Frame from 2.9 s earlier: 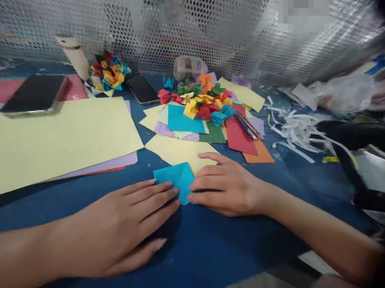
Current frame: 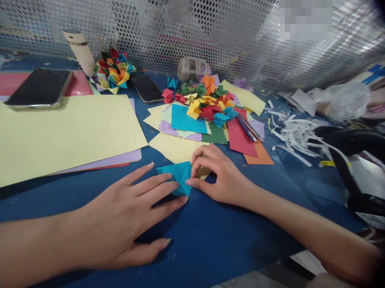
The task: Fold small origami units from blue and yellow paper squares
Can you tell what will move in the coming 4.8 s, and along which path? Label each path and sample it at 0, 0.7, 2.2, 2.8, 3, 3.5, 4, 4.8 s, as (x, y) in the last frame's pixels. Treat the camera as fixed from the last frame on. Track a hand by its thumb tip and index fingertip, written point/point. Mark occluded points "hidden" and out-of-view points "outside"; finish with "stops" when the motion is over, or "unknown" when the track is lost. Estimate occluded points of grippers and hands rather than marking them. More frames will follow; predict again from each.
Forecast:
small folded blue origami paper: (177, 178) (180, 177) (185, 185) (185, 185) (185, 186) (185, 185) (183, 184) (182, 183)
left hand: (165, 234)/(188, 203) (167, 239)/(187, 203) (170, 235)/(187, 212) (167, 239)/(184, 215) (168, 237)/(186, 214) (167, 239)/(189, 213) (168, 241)/(187, 213) (167, 235)/(191, 207)
right hand: (187, 181)/(195, 178) (202, 166)/(188, 161) (202, 201)/(191, 204) (200, 206)/(190, 207) (199, 207)/(193, 209) (194, 205)/(190, 202) (191, 194)/(193, 195) (184, 191)/(193, 187)

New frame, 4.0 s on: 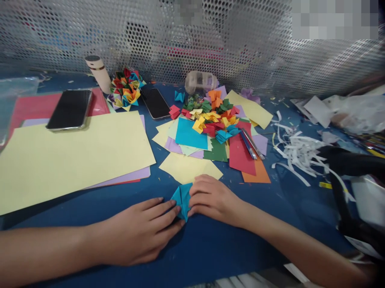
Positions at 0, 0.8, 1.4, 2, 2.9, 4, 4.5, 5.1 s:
small folded blue origami paper: (183, 200) (182, 200) (184, 198) (184, 199) (185, 185) (181, 182) stops
left hand: (168, 247)/(185, 226) (168, 243)/(188, 221) (170, 243)/(188, 223) (170, 244)/(188, 223) (157, 214)/(168, 187) (166, 211)/(179, 192) (167, 217)/(177, 193) (159, 217)/(176, 197)
right hand: (188, 211)/(191, 210) (183, 207)/(191, 203) (183, 202)/(189, 180) (191, 198)/(183, 184) (198, 187)/(193, 185) (191, 198)/(185, 193) (191, 199)/(186, 193) (187, 200)/(183, 195)

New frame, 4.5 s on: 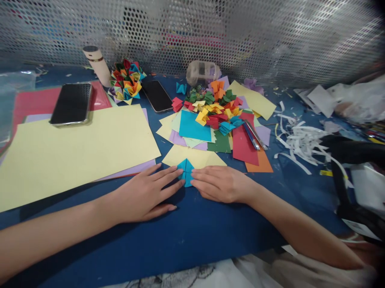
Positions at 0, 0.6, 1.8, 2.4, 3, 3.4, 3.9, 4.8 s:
right hand: (198, 189)/(192, 183) (194, 189)/(189, 185) (186, 184)/(185, 182) (189, 195)/(188, 181) (189, 181)/(190, 179) (187, 178)/(188, 177) (190, 187)/(193, 173) (189, 182)/(197, 174)

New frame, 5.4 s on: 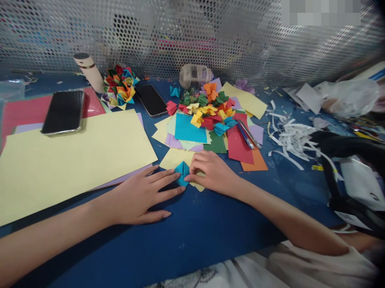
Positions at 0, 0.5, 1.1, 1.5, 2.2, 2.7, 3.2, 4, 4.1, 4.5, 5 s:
small folded blue origami paper: (183, 174) (184, 174) (185, 174) (185, 174) (185, 174) (185, 175) (185, 174) (185, 175) (185, 176) (185, 170) (182, 163)
left hand: (170, 212)/(186, 190) (171, 212)/(186, 190) (169, 213)/(188, 190) (169, 213)/(188, 189) (169, 211)/(189, 187) (169, 212)/(189, 187) (168, 213)/(188, 189) (168, 207)/(183, 174) (168, 203)/(184, 173) (172, 183)/(177, 161) (188, 164)/(183, 161)
right hand: (182, 180)/(195, 177) (182, 178)/(196, 172) (214, 173)/(207, 176) (207, 188)/(203, 189) (208, 186)/(204, 188) (208, 184)/(205, 187) (204, 193)/(197, 191) (197, 187)/(194, 184) (196, 188)/(193, 185) (203, 169)/(203, 173) (195, 167)/(198, 161)

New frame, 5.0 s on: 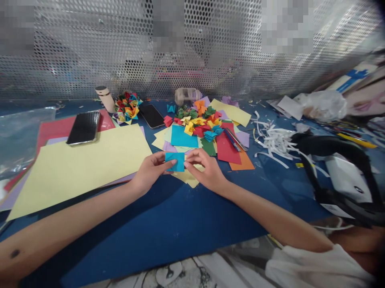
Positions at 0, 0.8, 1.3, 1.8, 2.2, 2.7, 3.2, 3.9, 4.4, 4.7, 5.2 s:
small folded blue origami paper: (175, 162) (174, 171) (174, 171) (173, 173) (171, 174) (174, 166) (176, 172) (175, 177) (171, 167) (174, 178) (175, 182)
left hand: (179, 160)/(176, 160) (180, 171)/(177, 170) (181, 171)/(178, 168) (182, 173)/(177, 171) (184, 179)/(176, 174) (175, 163)/(175, 160) (179, 169)/(177, 168) (181, 176)/(180, 173) (177, 160)/(176, 164) (182, 172)/(179, 177) (183, 177)/(180, 183)
right hand: (186, 164)/(188, 159) (184, 176)/(180, 168) (184, 177)/(183, 173) (182, 178)/(183, 173) (182, 179)/(182, 175) (182, 175)/(185, 172) (188, 166)/(181, 161) (184, 176)/(179, 173) (183, 178)/(185, 179) (185, 170)/(183, 167) (182, 179)/(180, 176)

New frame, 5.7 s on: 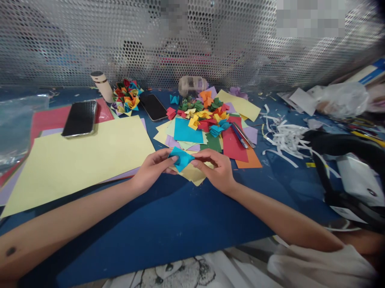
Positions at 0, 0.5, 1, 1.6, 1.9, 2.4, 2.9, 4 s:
small folded blue origami paper: (181, 159) (179, 160) (179, 170) (180, 180) (180, 167) (180, 163) (186, 156) (185, 158)
left hand: (179, 157)/(181, 156) (179, 156)/(181, 154) (183, 165)/(182, 167) (187, 175)/(184, 178) (181, 163)/(184, 163) (180, 164)/(182, 152) (181, 167)/(174, 158) (182, 169)/(174, 163)
right hand: (192, 161)/(192, 158) (189, 167)/(187, 161) (194, 164)/(187, 159) (188, 169)/(185, 170) (186, 181)/(184, 169) (187, 172)/(183, 164) (190, 165)/(188, 157) (188, 167)/(189, 161)

